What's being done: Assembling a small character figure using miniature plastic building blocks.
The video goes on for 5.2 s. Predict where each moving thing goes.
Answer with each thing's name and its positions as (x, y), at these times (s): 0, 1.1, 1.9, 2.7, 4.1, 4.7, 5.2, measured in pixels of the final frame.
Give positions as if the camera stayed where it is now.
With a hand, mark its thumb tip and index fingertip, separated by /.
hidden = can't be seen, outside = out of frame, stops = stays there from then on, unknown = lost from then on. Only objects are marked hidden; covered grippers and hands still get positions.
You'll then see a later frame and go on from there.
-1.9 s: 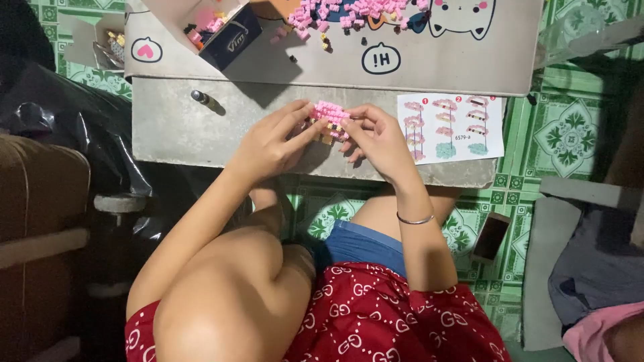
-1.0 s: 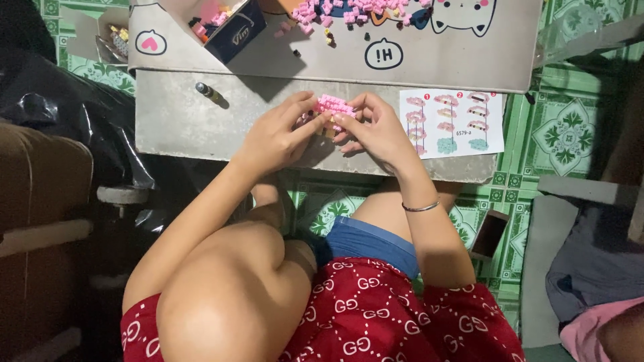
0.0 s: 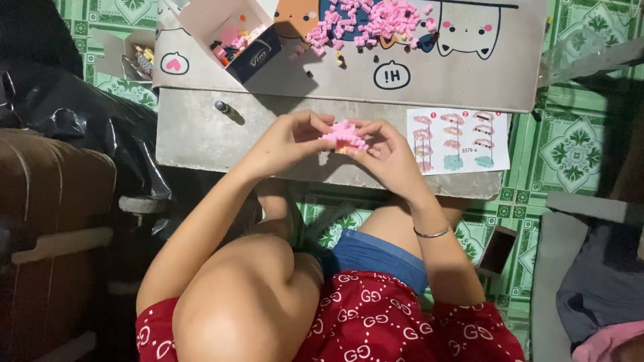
pink and yellow block figure: (344, 137) (379, 240) (387, 226) (382, 236) (366, 251) (365, 261) (364, 266)
left hand: (334, 147)/(334, 132) (364, 266)/(379, 237) (365, 256)/(377, 232) (367, 264)/(382, 233) (349, 265)/(376, 230) (346, 272)/(365, 249) (347, 275)/(369, 249)
right hand: (345, 151)/(355, 134) (356, 272)/(391, 227) (374, 267)/(391, 259) (365, 279)/(389, 230) (385, 213)/(358, 205) (390, 255)/(381, 251) (384, 262)/(377, 260)

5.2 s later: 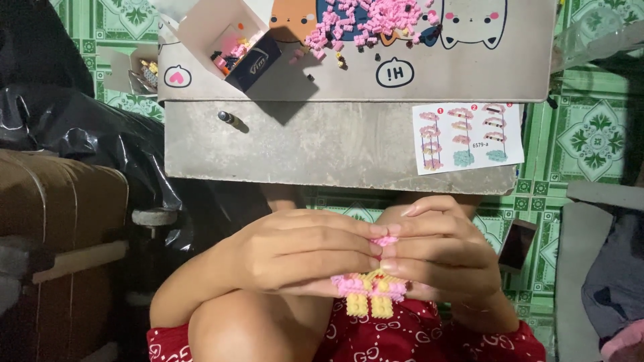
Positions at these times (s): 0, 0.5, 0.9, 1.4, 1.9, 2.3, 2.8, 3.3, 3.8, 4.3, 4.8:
pink and yellow block figure: (370, 277) (369, 276) (369, 280) (371, 283) (376, 278) (372, 274) (371, 277) (371, 276) (389, 270) (383, 279) (377, 256)
left hand: (352, 289)/(374, 262) (350, 286)/(372, 260) (351, 298)/(367, 263) (350, 298)/(369, 264) (354, 300)/(358, 267) (350, 293)/(341, 263) (349, 288)/(346, 260) (344, 276)/(341, 245) (357, 264)/(368, 233) (360, 270)/(368, 239) (348, 273)/(343, 268)
right hand: (392, 271)/(384, 268) (378, 271)/(381, 266) (394, 295)/(396, 274) (394, 295)/(393, 275) (397, 282)/(405, 265) (404, 286)/(408, 266) (398, 290)/(402, 271) (401, 286)/(400, 272) (396, 309)/(408, 278) (410, 289)/(409, 292) (425, 338)/(420, 231)

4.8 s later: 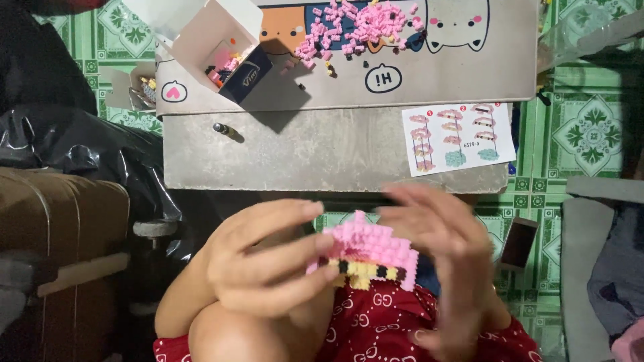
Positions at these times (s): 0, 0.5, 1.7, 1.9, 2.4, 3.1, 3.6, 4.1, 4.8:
pink and yellow block figure: (362, 255) (365, 257) (366, 260) (365, 262) (366, 264) (355, 272) (365, 260) (361, 262) (351, 262)
left hand: (335, 273)/(330, 268) (330, 304)/(350, 294) (333, 296)/(344, 297) (314, 305)/(340, 301) (315, 278)/(346, 306) (320, 260)/(326, 225) (359, 254)/(370, 214) (357, 256)/(371, 215) (345, 259)/(362, 214)
right hand: (409, 334)/(403, 231) (393, 289)/(371, 226) (394, 290)/(359, 237) (391, 294)/(359, 239) (391, 290)/(353, 244) (429, 332)/(377, 264) (368, 298)/(400, 265) (368, 301)/(387, 270) (362, 299)/(378, 267)

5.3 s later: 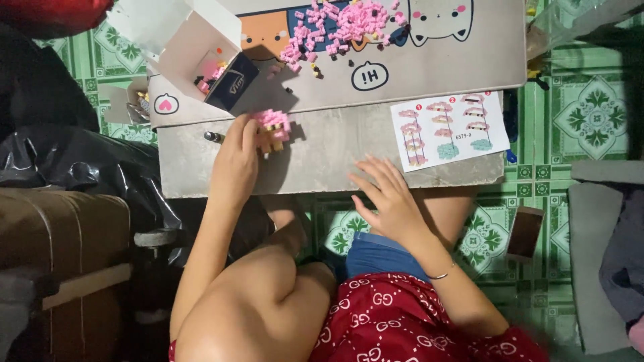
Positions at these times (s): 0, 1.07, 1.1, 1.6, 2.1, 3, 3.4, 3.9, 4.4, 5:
pink and yellow block figure: (269, 131) (246, 134) stops
tiny yellow brick: hidden hidden hidden hidden hidden (326, 27) (325, 28) (346, 64) (355, 140) (355, 135)
tiny yellow brick: (316, 69) (316, 69) (316, 69) (316, 69) (316, 69) (316, 69) hidden hidden hidden (334, 131)
left hand: (252, 139)/(255, 122) (319, 149)/(326, 126) (321, 149)/(326, 122) (313, 147)/(323, 131) (313, 149)/(323, 132) (315, 146)/(323, 131) (308, 86)/(312, 81) (309, 74)/(310, 79) (335, 142)/(341, 131) (331, 139)/(336, 132)
right hand: (352, 195)/(346, 174) (339, 203)/(335, 171) (338, 205)/(334, 171) (381, 50)/(380, 29) (320, 1)/(331, 13) (331, 25)/(327, 16) (330, 27)/(331, 29) (347, 70)/(346, 72) (361, 146)/(358, 142) (356, 139)/(352, 130)

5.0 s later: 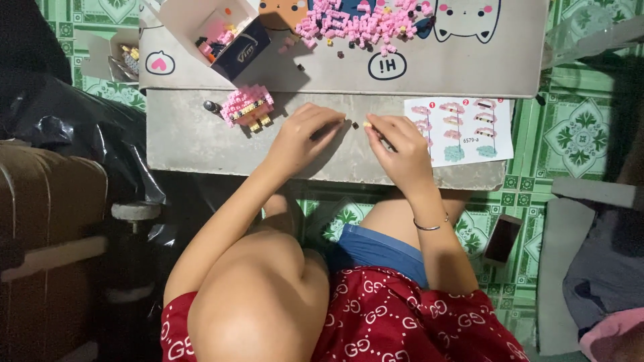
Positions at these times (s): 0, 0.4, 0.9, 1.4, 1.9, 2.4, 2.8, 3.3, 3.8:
tiny yellow brick: (367, 125) (356, 135) (352, 141) (353, 140) (353, 140) (353, 140) (358, 140) stops
tiny yellow brick: (347, 118) (349, 140) (348, 142) (349, 141) (350, 141) (351, 141) (356, 141) stops
left hand: (341, 126)/(347, 119) (348, 149)/(349, 138) (347, 146)/(346, 138) (346, 144)/(345, 138) (347, 145)/(346, 140) (348, 143)/(346, 140) (348, 144)/(345, 141) (357, 145)/(358, 139) (357, 146)/(356, 129)
right hand: (368, 129)/(365, 119) (360, 138)/(358, 135) (357, 143)/(357, 140) (357, 143)/(355, 139) (358, 142)/(356, 140) (356, 142)/(357, 141) (360, 140)/(357, 144) (406, 210)/(414, 207) (420, 201)/(427, 200)

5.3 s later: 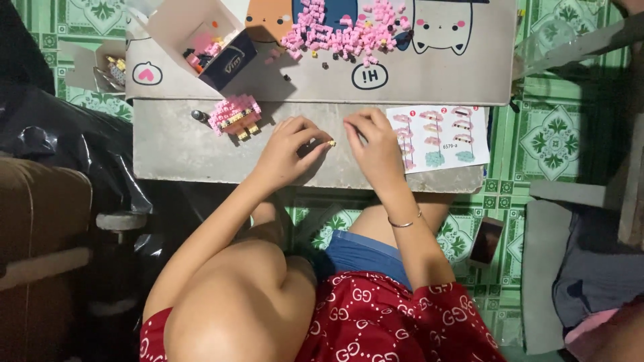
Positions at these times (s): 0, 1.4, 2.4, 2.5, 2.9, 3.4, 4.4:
right hand: (348, 123)/(344, 120) (364, 116)/(365, 111) (350, 150)/(347, 144) (345, 149)/(343, 144) (343, 149)/(342, 144) (342, 149)/(342, 144) (341, 150)/(341, 150)

